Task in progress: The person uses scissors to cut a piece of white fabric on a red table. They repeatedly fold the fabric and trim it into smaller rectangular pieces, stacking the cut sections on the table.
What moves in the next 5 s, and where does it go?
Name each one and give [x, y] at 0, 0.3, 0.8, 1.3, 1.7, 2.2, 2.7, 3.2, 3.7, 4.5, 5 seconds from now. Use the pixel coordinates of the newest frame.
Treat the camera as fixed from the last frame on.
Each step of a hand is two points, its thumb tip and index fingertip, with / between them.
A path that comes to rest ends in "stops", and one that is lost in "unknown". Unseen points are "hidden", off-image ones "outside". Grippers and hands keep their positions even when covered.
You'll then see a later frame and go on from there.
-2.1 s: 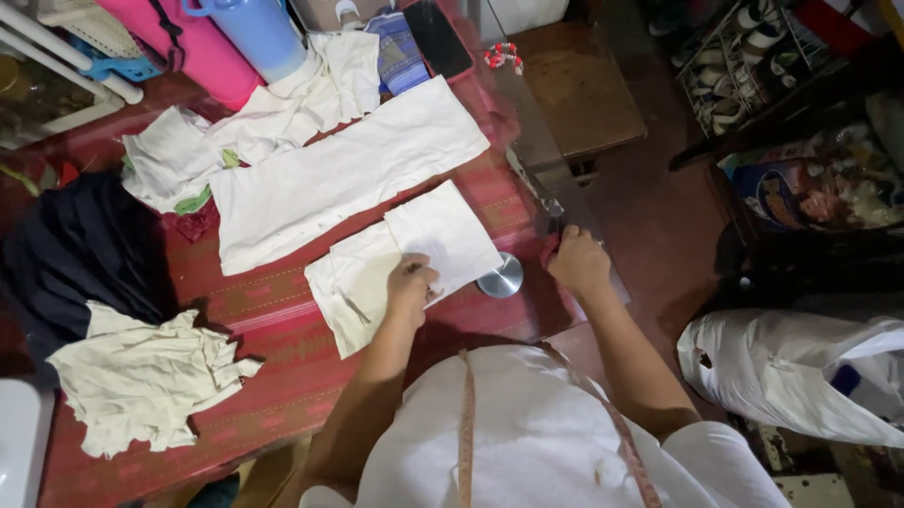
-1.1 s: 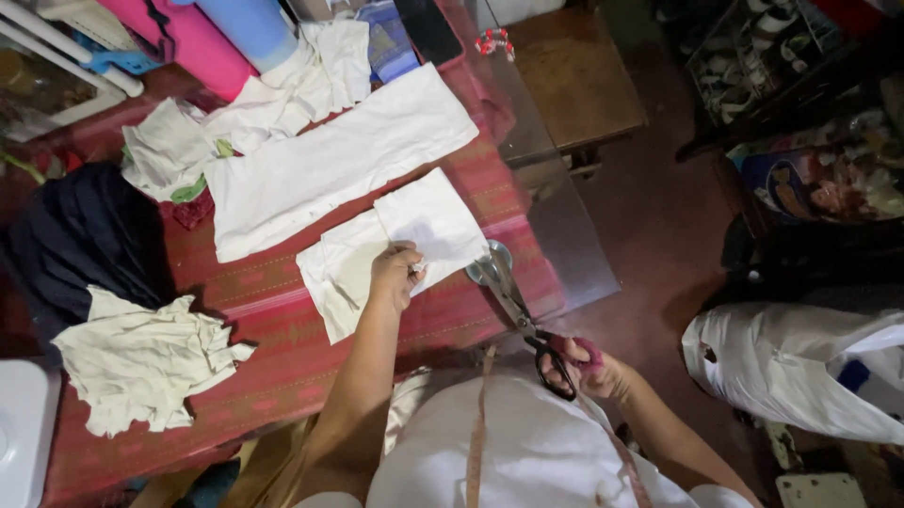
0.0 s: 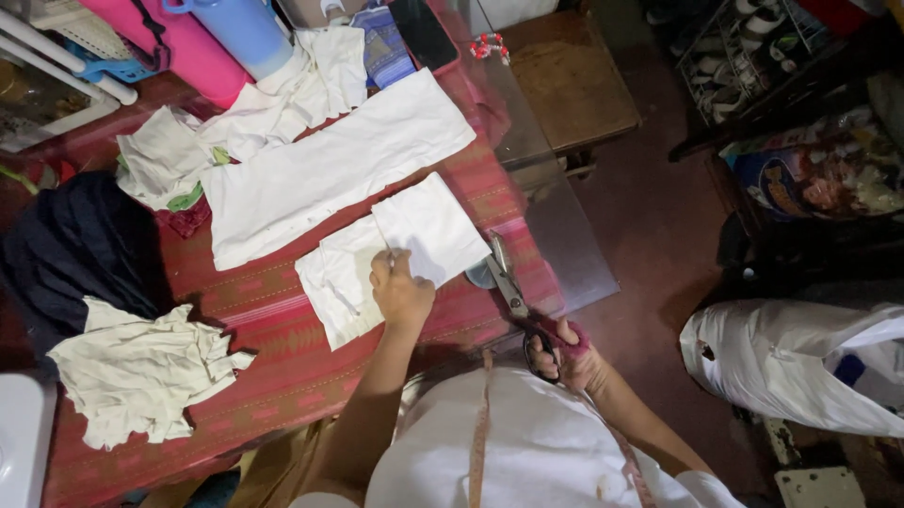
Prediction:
large tailor's scissors: [520, 310] [523, 311] [523, 313] [521, 311] [514, 305] [512, 296] [512, 292] [516, 295] [521, 296] [505, 278] [505, 276]
left hand: [418, 280]/[407, 254] [397, 241]/[376, 230] [399, 242]/[377, 227] [490, 277]/[469, 233] [477, 260]/[465, 224] [477, 257]/[471, 224] [477, 258]/[470, 226] [482, 263]/[474, 240] [481, 252]/[480, 246] [479, 250]/[474, 253] [481, 250]/[474, 251]
right hand: [564, 314]/[533, 346] [562, 315]/[535, 345] [562, 317]/[536, 345] [559, 318]/[535, 346] [554, 314]/[532, 346] [549, 295]/[518, 328] [549, 295]/[535, 327] [538, 303]/[543, 327] [546, 305]/[541, 332] [530, 279]/[515, 311] [514, 289]/[528, 309]

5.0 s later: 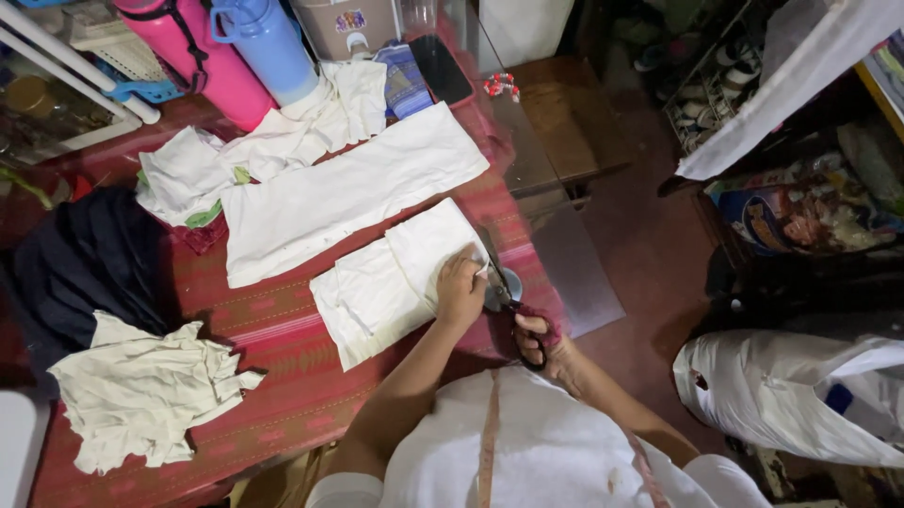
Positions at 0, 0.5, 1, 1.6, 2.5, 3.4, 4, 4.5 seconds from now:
large tailor's scissors: [508, 298] [499, 286] [496, 277] [484, 266] [470, 242] [531, 247] [509, 313] [475, 328]
left hand: [484, 272]/[478, 273] [468, 260]/[458, 231] [469, 262]/[458, 230] [463, 264]/[454, 228] [465, 267]/[454, 229] [475, 262]/[463, 229] [458, 265]/[448, 235] [405, 305]/[394, 276]
right hand: [517, 310]/[531, 330] [520, 290]/[510, 321] [519, 279]/[514, 310] [505, 256]/[493, 291] [493, 238]/[486, 271] [545, 254]/[547, 278] [517, 341]/[521, 346] [482, 349]/[485, 360]

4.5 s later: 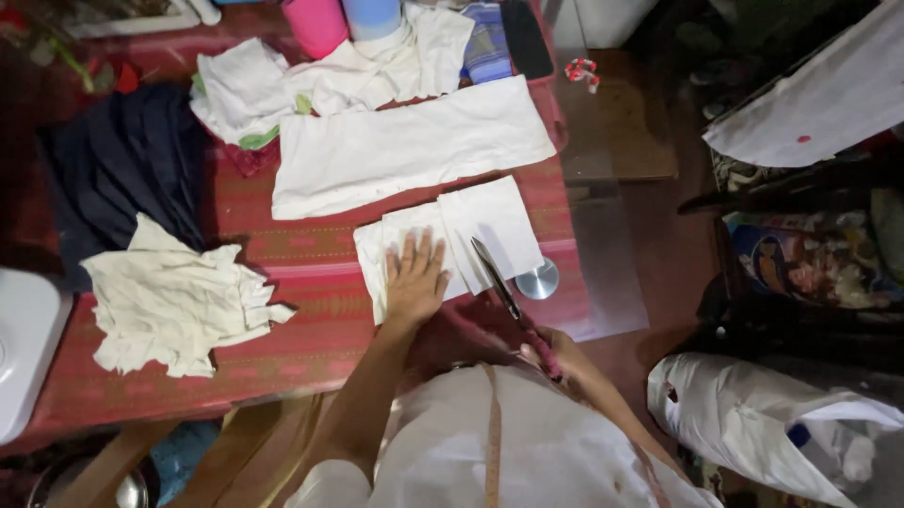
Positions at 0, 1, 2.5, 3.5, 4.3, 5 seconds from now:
large tailor's scissors: [516, 310] [501, 348] [471, 313] [463, 302] [463, 289] [457, 268]
folded white fabric: [448, 248] [448, 248] [439, 244] [439, 245] [429, 247] [397, 256]
right hand: [520, 332]/[518, 343] [500, 377]/[504, 377] [470, 337]/[477, 336] [453, 339]/[466, 345] [453, 320]/[466, 325] [446, 287]/[459, 288]

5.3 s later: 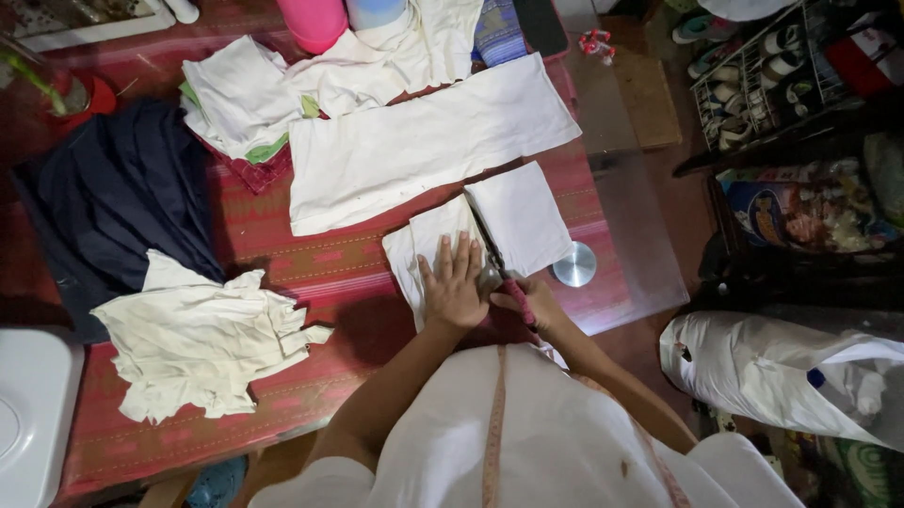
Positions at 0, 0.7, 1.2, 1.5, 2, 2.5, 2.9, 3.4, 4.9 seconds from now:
large tailor's scissors: [499, 264] [490, 248] [592, 263] [634, 242] [627, 232] stops
folded white fabric: [436, 260] [444, 261] [444, 261] [444, 261] [455, 272] [508, 252] [507, 258] [567, 255] [504, 246]
left hand: [490, 282]/[477, 238] [488, 277]/[475, 237] [401, 258]/[387, 230] [415, 241]/[391, 212] [447, 253]/[444, 238] [482, 238]/[479, 208] [490, 262]/[479, 255] [487, 247]/[500, 251] [469, 263]/[462, 215]
right hand: [482, 291]/[493, 289] [474, 271]/[487, 276] [569, 308]/[577, 296] [625, 276]/[641, 277] [609, 277]/[633, 271] [567, 264]/[537, 263] [537, 263]/[519, 251] [555, 263]/[553, 240] [525, 242]/[530, 210]

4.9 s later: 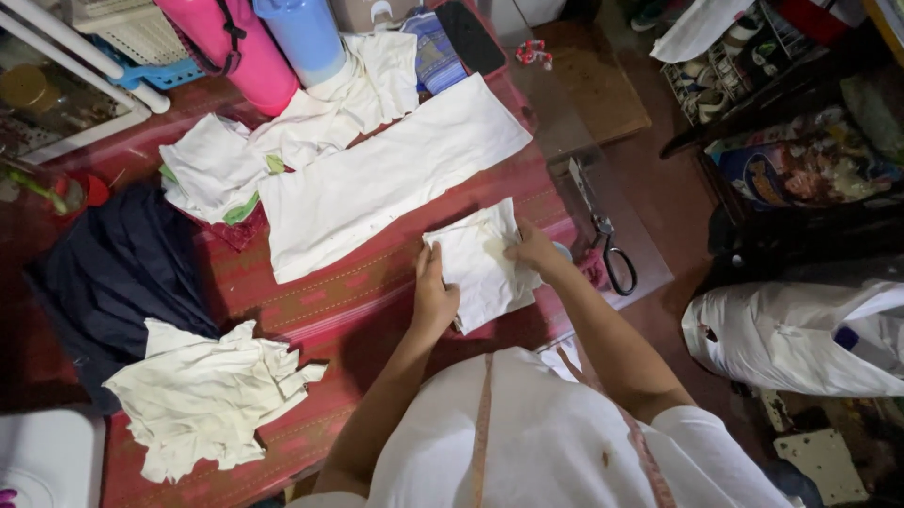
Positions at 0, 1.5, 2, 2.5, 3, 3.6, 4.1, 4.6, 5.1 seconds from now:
left hand: [451, 286]/[435, 241] [443, 292]/[434, 250] [484, 282]/[482, 253] [502, 295]/[499, 249] [503, 274]/[508, 240] [508, 280]/[508, 241] [493, 251]/[498, 238] [498, 240]/[494, 235] [494, 236]/[500, 234]
right hand: [507, 256]/[507, 223] [508, 241]/[515, 241] [508, 238]/[511, 230] [505, 233]/[510, 226] [519, 271]/[524, 248] [531, 262]/[536, 256] [525, 267]/[532, 258] stops

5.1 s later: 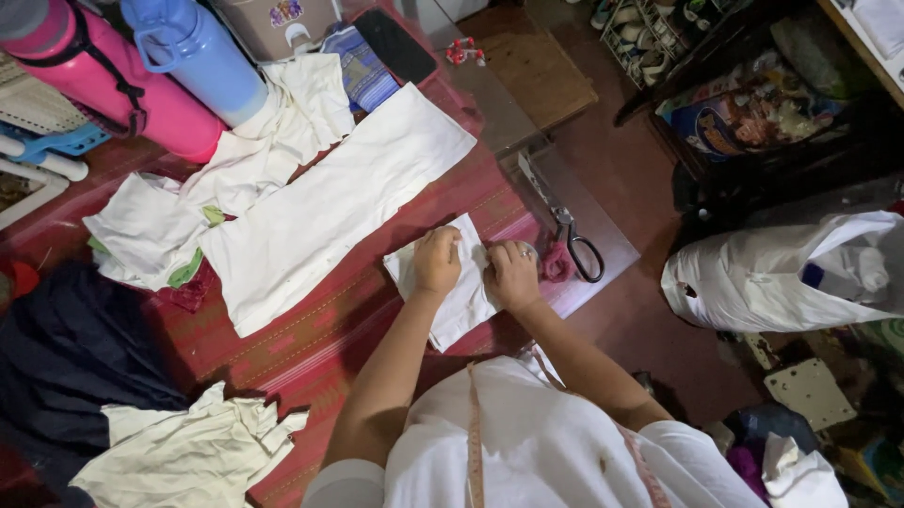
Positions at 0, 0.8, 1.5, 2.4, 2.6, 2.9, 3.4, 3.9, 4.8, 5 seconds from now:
large tailor's scissors: [562, 219] [562, 219] [568, 219] [556, 325] [550, 334] [540, 324] [525, 307] [521, 304] [503, 283] [503, 279]
left hand: [454, 241]/[459, 238] [467, 242]/[463, 217] [483, 260]/[476, 231] [484, 265]/[478, 232] [486, 264]/[478, 231] [487, 263]/[478, 230] [486, 264]/[475, 231] [487, 265]/[471, 229] [488, 273]/[471, 225] [488, 273]/[472, 225]
right hand: [487, 268]/[490, 257] [489, 266]/[493, 259] [563, 261]/[579, 247] [566, 342]/[561, 342] [571, 354]/[570, 370] [561, 336]/[557, 358] [558, 310]/[542, 336] [541, 317]/[550, 341] [523, 284]/[519, 314] [521, 283]/[523, 310]

